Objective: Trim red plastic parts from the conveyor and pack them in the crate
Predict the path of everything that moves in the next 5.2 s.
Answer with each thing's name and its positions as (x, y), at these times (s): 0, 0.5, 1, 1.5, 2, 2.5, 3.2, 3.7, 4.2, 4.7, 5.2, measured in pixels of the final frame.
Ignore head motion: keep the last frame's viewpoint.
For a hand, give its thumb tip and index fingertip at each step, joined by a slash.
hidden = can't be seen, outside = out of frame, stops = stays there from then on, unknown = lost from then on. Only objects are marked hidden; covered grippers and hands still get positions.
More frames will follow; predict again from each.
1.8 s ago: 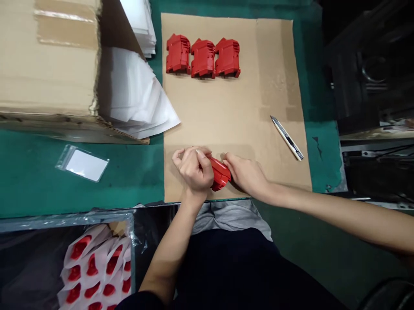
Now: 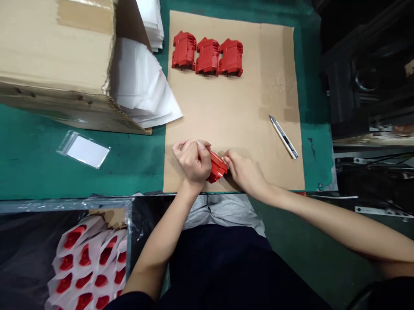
small beige pad: (225, 159) (223, 168) (222, 167) (224, 156) (224, 163) (224, 156) (245, 178) (224, 162) (230, 164) (226, 159) (233, 166)
left hand: (199, 145)/(211, 152) (199, 147)/(210, 155) (199, 146)/(210, 153) (199, 147)/(211, 154) (198, 147)/(210, 155) (199, 145)/(208, 150) (206, 191)/(228, 168) (218, 182)/(215, 158) (218, 181)/(217, 156) (218, 180)/(216, 157) (222, 182)/(217, 157)
right hand: (225, 160)/(225, 164) (220, 167)/(220, 171) (223, 165)/(220, 169) (226, 160)/(224, 165) (224, 162)/(224, 165) (224, 160)/(223, 161) (245, 182)/(235, 174) (226, 161)/(214, 157) (230, 164)/(217, 153) (229, 166)/(216, 154) (230, 165)/(218, 152)

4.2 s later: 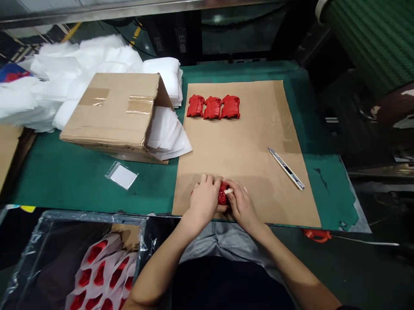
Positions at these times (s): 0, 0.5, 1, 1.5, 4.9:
red plastic housing: (222, 195) (221, 196) (223, 195) (222, 194) (294, 190)
small beige pad: (228, 191) (224, 187) (230, 193) (228, 188) (248, 156)
right hand: (228, 191)/(218, 180) (227, 193)/(217, 181) (228, 192)/(219, 179) (228, 194)/(220, 182) (289, 195)/(297, 175)

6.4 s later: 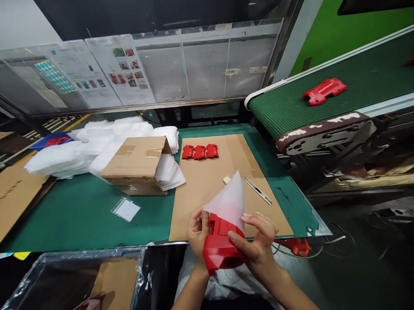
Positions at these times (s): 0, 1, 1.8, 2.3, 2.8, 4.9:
red plastic housing: (223, 244) (222, 218) (220, 221) (73, 304) (109, 306) hidden
white foam pouch: (228, 201) (221, 229) (225, 230) (98, 285) outside hidden
utility knife: (258, 191) (258, 191) (258, 191) (258, 191) hidden (251, 150)
left hand: (203, 212)/(205, 210) (208, 211)/(206, 208) (228, 235)/(215, 203) (97, 293)/(63, 285) (110, 306)/(103, 304) (219, 149)/(219, 143)
right hand: (238, 230)/(227, 233) (234, 205)/(232, 198) (232, 207)/(231, 206) (199, 220)/(203, 220) (199, 223)/(204, 220) (246, 153)/(243, 151)

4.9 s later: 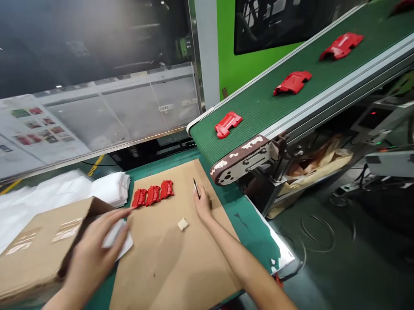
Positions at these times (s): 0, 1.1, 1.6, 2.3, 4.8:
utility knife: (197, 189) hidden (169, 233) outside outside
red plastic half shell: (228, 124) (164, 215) outside outside hidden
left hand: (128, 226)/(132, 213) (160, 228)/(143, 225) outside outside unknown
right hand: (195, 191)/(194, 188) (194, 192)/(191, 199) (165, 234)/(161, 225) outside outside

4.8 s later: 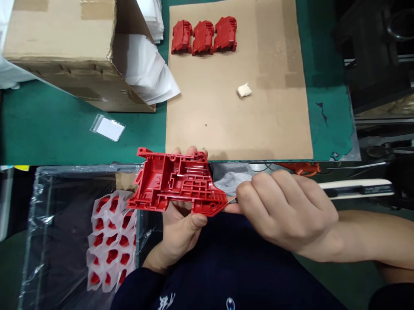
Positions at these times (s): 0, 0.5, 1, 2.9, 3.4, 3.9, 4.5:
utility knife: (323, 191) (317, 180) (283, 169) (274, 193) (311, 152) (280, 190) (295, 196)
red plastic half shell: hidden (175, 180) (207, 173) (216, 172) (201, 172) (183, 172) (181, 180)
right hand: (227, 193)/(246, 194) (221, 194)/(242, 189) (215, 212)/(219, 197) (224, 221)/(227, 236) (221, 190)/(225, 174) (222, 240)/(226, 193) (210, 222)/(226, 203)

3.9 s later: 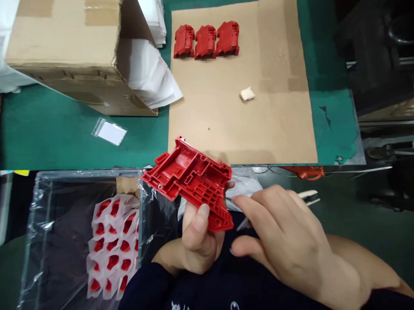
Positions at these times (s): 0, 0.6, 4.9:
utility knife: (294, 202) (309, 208) (276, 43)
red plastic half shell: (191, 182) (189, 189) (215, 141)
left hand: (213, 192)/(208, 165) (205, 210)/(195, 169) (226, 166)/(203, 133)
right hand: (237, 257)/(235, 203) (221, 235)/(234, 213) (244, 40)/(236, 66)

